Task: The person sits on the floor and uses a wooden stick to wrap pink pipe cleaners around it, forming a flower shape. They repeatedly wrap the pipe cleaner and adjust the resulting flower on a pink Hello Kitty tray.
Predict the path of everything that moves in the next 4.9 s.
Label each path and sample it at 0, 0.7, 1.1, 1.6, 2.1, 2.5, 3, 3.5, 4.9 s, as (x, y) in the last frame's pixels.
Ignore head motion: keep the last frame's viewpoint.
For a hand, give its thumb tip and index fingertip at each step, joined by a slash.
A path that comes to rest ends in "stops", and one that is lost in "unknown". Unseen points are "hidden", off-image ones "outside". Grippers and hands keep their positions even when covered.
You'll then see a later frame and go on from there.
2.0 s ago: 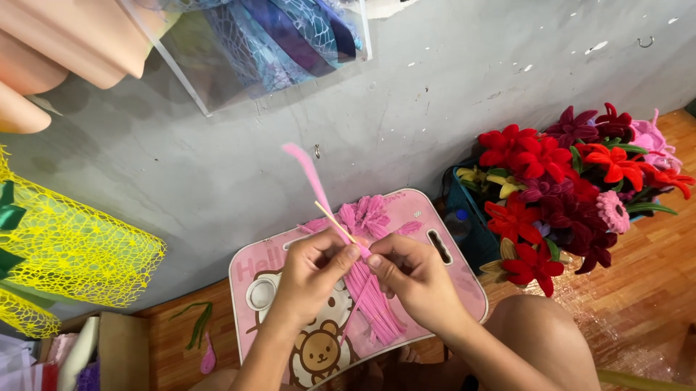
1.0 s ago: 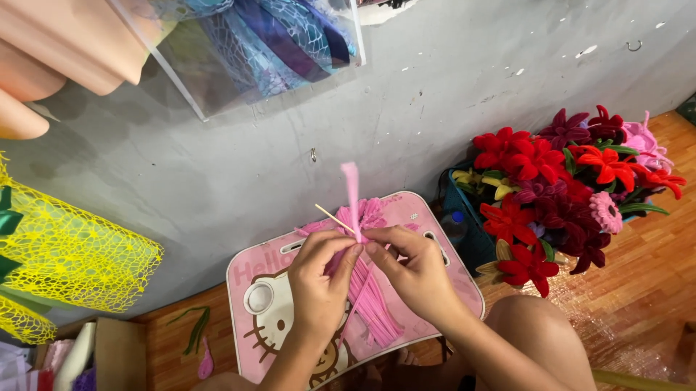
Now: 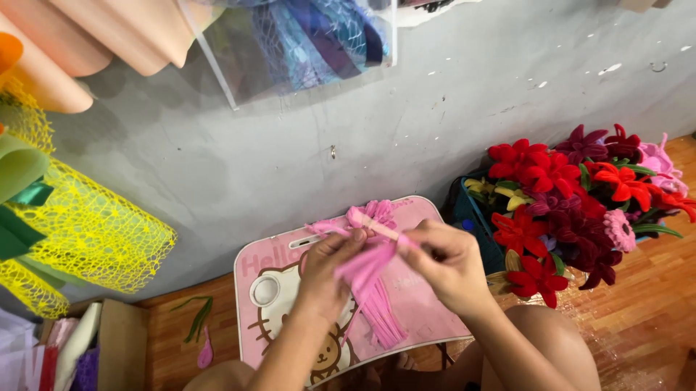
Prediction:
thin wooden stick: (391, 234) (409, 220) (408, 249) (407, 236) (396, 241) (396, 244) (389, 272) (392, 290) (395, 272)
small twisted bunch of pink pipe cleaners: (383, 250) (400, 239) (405, 263) (404, 252) (398, 252) (396, 259) (394, 288) (396, 305) (406, 287)
left hand: (360, 237)/(366, 239) (383, 246)/(389, 244) (383, 262)/(383, 260) (392, 266)/(394, 259) (387, 260)/(388, 252) (377, 259)/(384, 252) (381, 257)/(384, 260) (378, 284)/(361, 292) (364, 276)/(368, 242)
right hand: (399, 247)/(390, 244) (420, 232)/(416, 236) (424, 259)/(412, 257) (418, 247)/(412, 247) (410, 250)/(405, 256) (408, 255)/(395, 254) (407, 281)/(392, 286) (413, 298)/(421, 305) (412, 277)/(421, 291)

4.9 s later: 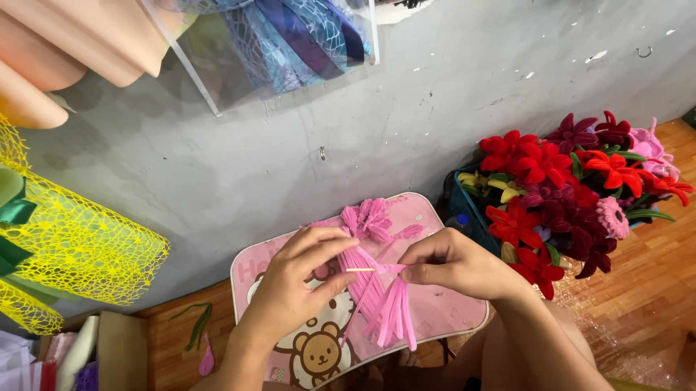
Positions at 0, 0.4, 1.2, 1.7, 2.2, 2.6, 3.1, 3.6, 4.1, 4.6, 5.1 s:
thin wooden stick: (387, 269) (388, 248) (380, 248) (389, 305) (371, 250) (368, 243) (356, 244) (340, 238) (335, 237) (320, 228) (344, 232)
small twisted bunch of pink pipe cleaners: (398, 285) (397, 264) (384, 255) (410, 312) (376, 266) (368, 257) (356, 250) (348, 243) (339, 233) (334, 227) (357, 229)
left hand: (355, 276)/(357, 242) (364, 269)/(359, 270) (359, 255)/(358, 259) (375, 305)/(375, 307) (351, 248)/(350, 245) (350, 240)/(351, 252) (348, 239)/(348, 247) (330, 234)/(325, 235) (324, 226)/(323, 230) (304, 216)/(307, 219) (349, 234)/(347, 239)
right hand: (404, 274)/(414, 288) (404, 255)/(400, 266) (395, 255)/(395, 264) (412, 301)/(411, 306) (382, 257)/(402, 274) (379, 254)/(387, 266) (373, 255)/(369, 244) (357, 243)/(359, 251) (354, 245)/(348, 245) (347, 243)/(342, 246) (362, 244)/(358, 250)

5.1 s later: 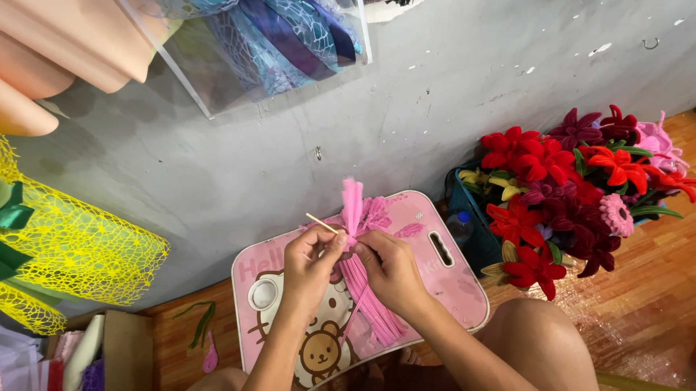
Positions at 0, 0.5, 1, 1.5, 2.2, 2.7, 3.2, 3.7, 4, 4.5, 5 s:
thin wooden stick: (338, 234) (335, 223) (338, 258) (330, 255) (377, 217) (370, 227) (425, 200) (362, 263) (412, 208) (432, 193) (435, 181)
small twisted bunch of pink pipe cleaners: (351, 230) (341, 223) (350, 261) (348, 259) (343, 250) (357, 254) (341, 239) (298, 242) (324, 227) (380, 268) (385, 275)
left hand: (343, 235)/(342, 241) (347, 239)/(311, 196) (366, 272)/(367, 261) (367, 267)/(366, 258) (360, 258)/(358, 237) (368, 265)/(365, 236) (334, 250)/(329, 232) (281, 232)/(270, 230) (311, 239)/(299, 226) (376, 276)/(383, 277) (387, 281)/(387, 290)
right hand: (356, 245)/(352, 251) (366, 234)/(361, 249) (367, 261)/(378, 269) (371, 260)/(374, 265) (374, 244)/(373, 247) (372, 251)/(371, 255) (420, 212)/(422, 228) (386, 273)/(377, 274) (397, 222)/(395, 222) (398, 221)/(398, 231) (420, 207)/(406, 219)

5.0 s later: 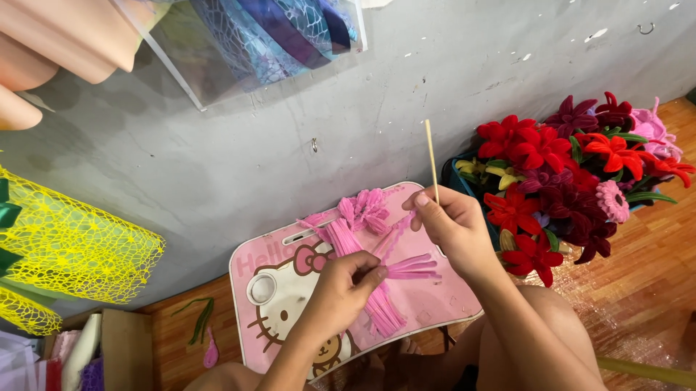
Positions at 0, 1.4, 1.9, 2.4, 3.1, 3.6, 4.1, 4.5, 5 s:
thin wooden stick: (434, 169) (359, 250) (427, 189) (405, 189) (388, 201) (342, 286) (391, 204) (360, 243) (346, 257)
small twisted bunch of pink pipe cleaners: (385, 266) (326, 221) (296, 220) (340, 228) (330, 222) (324, 224) (340, 228) (310, 224) (322, 224)
left hand: (388, 272)/(388, 281) (329, 225)/(332, 230) (293, 219)/(303, 225) (345, 235)/(350, 234) (329, 227)/(337, 228) (329, 228)/(332, 231) (339, 236)/(341, 241) (314, 229)/(318, 235) (324, 228)/(330, 228)
right hand: (420, 197)/(405, 209) (349, 261)/(380, 278) (409, 210)/(398, 218) (393, 214)/(391, 207) (379, 223)/(381, 229) (352, 292)/(357, 307) (388, 221)/(387, 232) (359, 255)/(364, 265) (357, 258)/(363, 263)

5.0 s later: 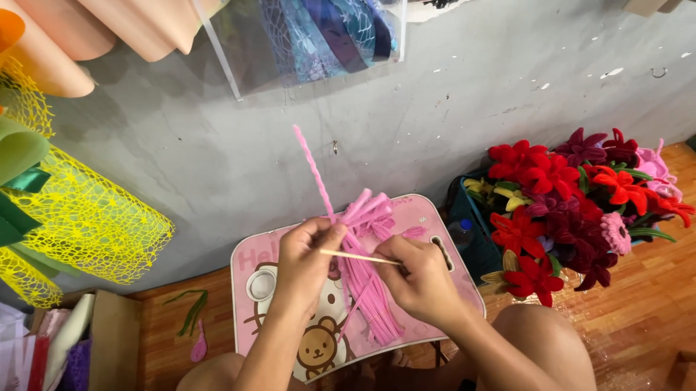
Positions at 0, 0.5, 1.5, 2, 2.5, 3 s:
thin wooden stick: (364, 257) (395, 229) (439, 183) (410, 219) (414, 228) (363, 305)
small twisted bunch of pink pipe cleaners: (344, 223) (353, 232) (388, 262) (358, 232) (354, 233) (352, 232)
left hand: (344, 228)/(350, 228) (358, 239)/(358, 247) (388, 269)/(377, 285) (355, 237)/(344, 259) stops
right hand: (375, 259)/(381, 265) (397, 242)/(408, 257) (414, 231)/(427, 246) (394, 248)/(395, 253) (400, 244)/(403, 245) (390, 291)/(386, 294)

